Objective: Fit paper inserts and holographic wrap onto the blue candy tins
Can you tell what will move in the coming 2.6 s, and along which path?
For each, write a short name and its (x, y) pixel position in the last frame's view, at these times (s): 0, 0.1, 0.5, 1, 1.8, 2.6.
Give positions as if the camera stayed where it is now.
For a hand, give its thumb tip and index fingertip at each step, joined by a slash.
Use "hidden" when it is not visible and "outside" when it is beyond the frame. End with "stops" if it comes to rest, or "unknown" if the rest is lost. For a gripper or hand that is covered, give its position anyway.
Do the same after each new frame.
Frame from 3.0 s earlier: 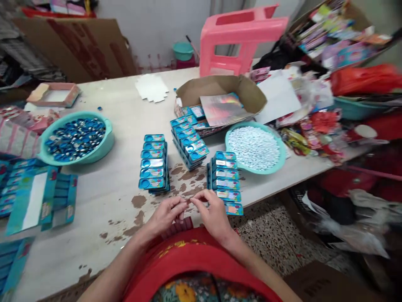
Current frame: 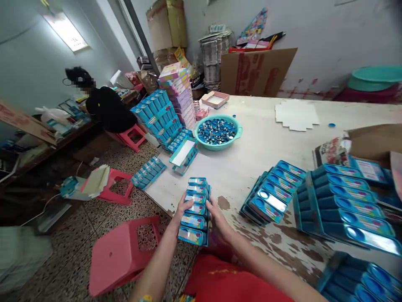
tray of blue candy tins: (195, 211) (192, 211) (183, 200) stops
holographic sticker sheet: (217, 243) (217, 243) (217, 243) (226, 252) (231, 242) (227, 212)
left hand: (194, 199)/(195, 189) (190, 199)/(192, 191) (185, 191)/(182, 183) (233, 234)/(231, 237) (229, 230)/(223, 233) (298, 277)/(292, 280)

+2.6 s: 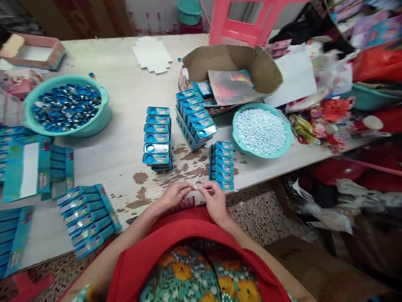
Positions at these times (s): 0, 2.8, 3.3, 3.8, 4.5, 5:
stack of blue candy tin trays: hidden outside outside (125, 136) (121, 136) (121, 136)
short stack of blue candy tin trays: (8, 147) (8, 147) (8, 147) (8, 147) (29, 167) (31, 164)
right hand: (202, 188)/(203, 190) outside unknown

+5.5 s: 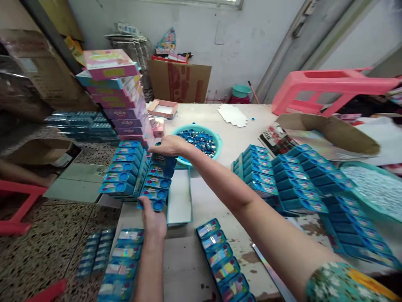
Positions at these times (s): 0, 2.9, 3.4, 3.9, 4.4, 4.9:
short stack of blue candy tin trays: (157, 180) (389, 225) stops
stack of blue candy tin trays: (125, 170) (151, 162) (231, 135) (295, 113) (265, 128) (263, 131)
right hand: (146, 150)/(159, 149) (184, 171)/(183, 162) unknown

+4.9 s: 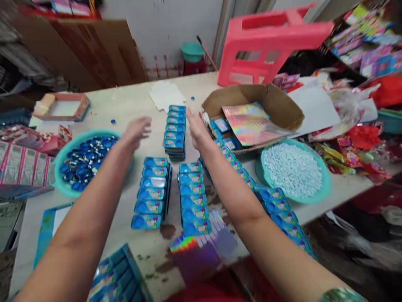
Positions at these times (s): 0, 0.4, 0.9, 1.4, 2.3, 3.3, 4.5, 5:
holographic sticker sheet: (204, 247) (214, 259) (215, 263) outside (236, 282) (228, 274) outside outside
left hand: (151, 118)/(153, 123) (207, 276)/(208, 273) (194, 259)/(192, 256) (233, 301)/(231, 301) (216, 279)/(216, 275) (219, 255)/(216, 255) outside (296, 273)/(288, 282)
right hand: (193, 108)/(189, 109) (236, 256)/(232, 243) (245, 283)/(239, 267) (267, 301)/(266, 299) (286, 282)/(302, 270) (229, 254)/(227, 249) outside (314, 270)/(307, 265)

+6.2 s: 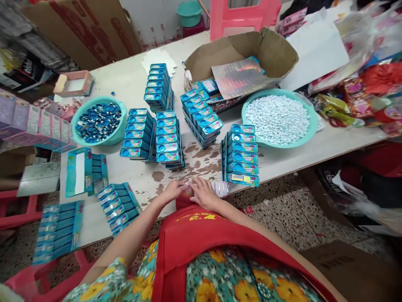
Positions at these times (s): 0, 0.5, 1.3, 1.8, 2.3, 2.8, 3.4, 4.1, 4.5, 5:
left hand: (187, 186)/(185, 192) (185, 184)/(184, 189) (233, 169)/(230, 180) (227, 167)/(225, 176) (193, 183)/(192, 176) (182, 185)/(181, 190) (215, 177)/(212, 186) (231, 156)/(232, 153) (220, 171)/(221, 169) (179, 186)/(178, 192)
right hand: (193, 197)/(188, 181) (193, 195)/(191, 192) (249, 171)/(246, 171) (249, 164)/(257, 163) (241, 179)/(245, 171) (190, 204)/(184, 191) (227, 174)/(226, 176) (249, 154)/(256, 154) (259, 156)/(258, 149) (185, 195)/(178, 184)

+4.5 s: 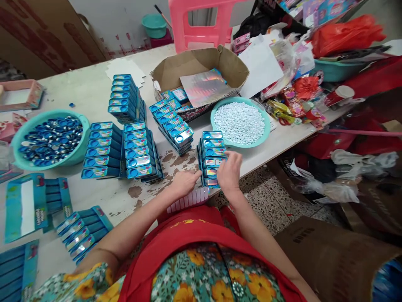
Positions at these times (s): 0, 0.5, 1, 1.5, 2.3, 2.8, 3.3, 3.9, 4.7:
holographic sticker sheet: (187, 200) (184, 200) (181, 200) (183, 200) (183, 200) (184, 201) (183, 200) (179, 204) (185, 199)
left hand: (195, 179)/(197, 176) (158, 201)/(157, 206) (155, 195)/(156, 194) (194, 160)/(197, 158) (194, 170)/(199, 164) (157, 204)/(156, 207) (156, 204)/(155, 207) (151, 199)/(154, 195) (206, 142)/(203, 145)
right hand: (226, 161)/(224, 154) (165, 208)/(157, 198) (165, 202)/(165, 202) (208, 159)/(210, 163) (228, 148)/(229, 144) (164, 206)/(158, 199) (163, 214)/(152, 209) (158, 204)/(159, 205) (214, 141)/(214, 142)

